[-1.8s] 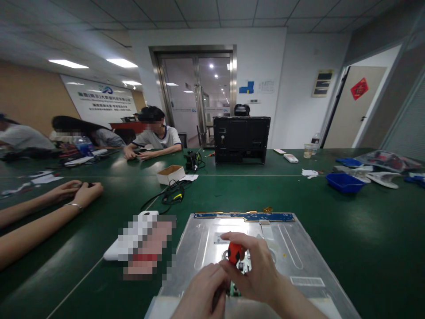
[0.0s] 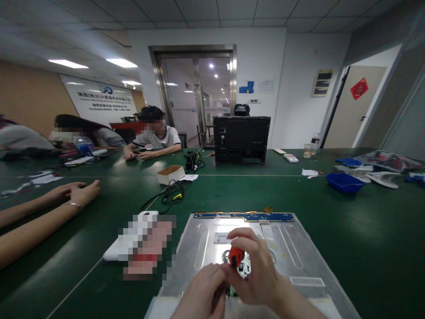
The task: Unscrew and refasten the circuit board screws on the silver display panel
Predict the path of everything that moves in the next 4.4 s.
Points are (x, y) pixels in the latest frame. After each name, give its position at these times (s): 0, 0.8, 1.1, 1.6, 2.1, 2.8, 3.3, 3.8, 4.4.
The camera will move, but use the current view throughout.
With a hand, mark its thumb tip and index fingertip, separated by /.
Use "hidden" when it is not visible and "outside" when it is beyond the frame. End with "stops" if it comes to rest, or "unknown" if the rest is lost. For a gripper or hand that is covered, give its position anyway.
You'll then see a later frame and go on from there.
orange and black screwdriver: (236, 258) (232, 254) (234, 254) (225, 252) (232, 253) (234, 255) (230, 252) (232, 251) (235, 254)
right hand: (230, 266)/(229, 246) (230, 260)/(228, 243) (235, 263)/(229, 242) (230, 260)/(221, 242) (230, 260)/(226, 243) (230, 261)/(230, 246) (235, 262)/(226, 242) (232, 258)/(226, 242) (232, 259)/(232, 243)

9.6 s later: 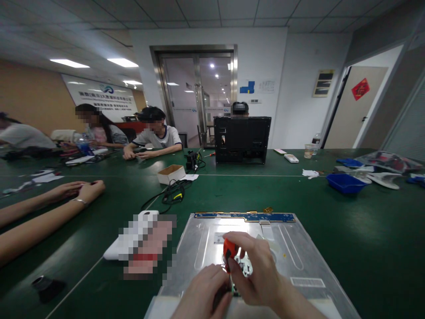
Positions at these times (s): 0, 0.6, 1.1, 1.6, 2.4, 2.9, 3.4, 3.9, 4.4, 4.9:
orange and black screwdriver: (229, 252) (227, 254) (228, 254) (233, 254) (230, 254) (228, 252) (230, 251) (231, 253) (237, 253) (268, 217)
left hand: (227, 297)/(235, 290) (227, 296)/(236, 287) (229, 296)/(237, 289) (227, 295)/(233, 290) (229, 297)/(239, 287) (230, 296)/(240, 286) (228, 295)/(233, 293) (228, 296)/(238, 287) (225, 301)/(233, 293) (219, 271)/(224, 270)
right hand: (233, 263)/(225, 242) (229, 264)/(224, 244) (229, 266)/(224, 242) (230, 261)/(228, 244) (232, 263)/(227, 242) (232, 265)/(224, 237) (233, 264)/(226, 238) (231, 263)/(226, 240) (239, 260)/(237, 237) (268, 207)/(273, 194)

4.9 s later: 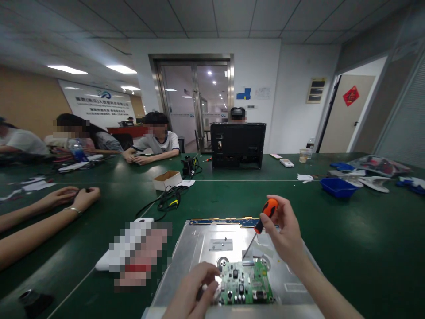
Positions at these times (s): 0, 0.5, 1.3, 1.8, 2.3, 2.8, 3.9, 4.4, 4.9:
orange and black screwdriver: (261, 223) (265, 215) (268, 221) (269, 221) (271, 217) (271, 220) (271, 220) (274, 219) (271, 228)
left hand: (213, 279)/(219, 278) (220, 244)/(220, 245) (255, 253)/(262, 257) (259, 256)/(266, 263) (257, 262)/(263, 265) (258, 265)/(262, 265) (259, 262)/(264, 265) (261, 269)/(262, 266) (257, 264)/(262, 266)
right hand: (261, 214)/(266, 200) (259, 207)/(261, 205) (263, 212)/(263, 210) (264, 211)/(264, 210) (266, 208)/(268, 206) (267, 210)/(268, 208) (266, 210)/(268, 209) (272, 208)/(274, 200) (268, 225)/(267, 206)

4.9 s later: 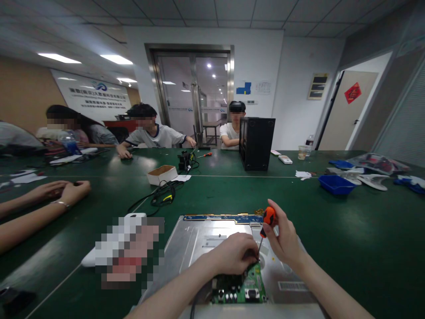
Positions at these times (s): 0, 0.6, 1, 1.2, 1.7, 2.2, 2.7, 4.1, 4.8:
right hand: (263, 222)/(262, 203) (262, 228)/(258, 208) (261, 228)/(256, 208) (260, 228)/(257, 211) (257, 228)/(262, 213) (262, 230)/(257, 212) (258, 229)/(258, 215) (261, 232)/(259, 215) (258, 230)/(257, 217)

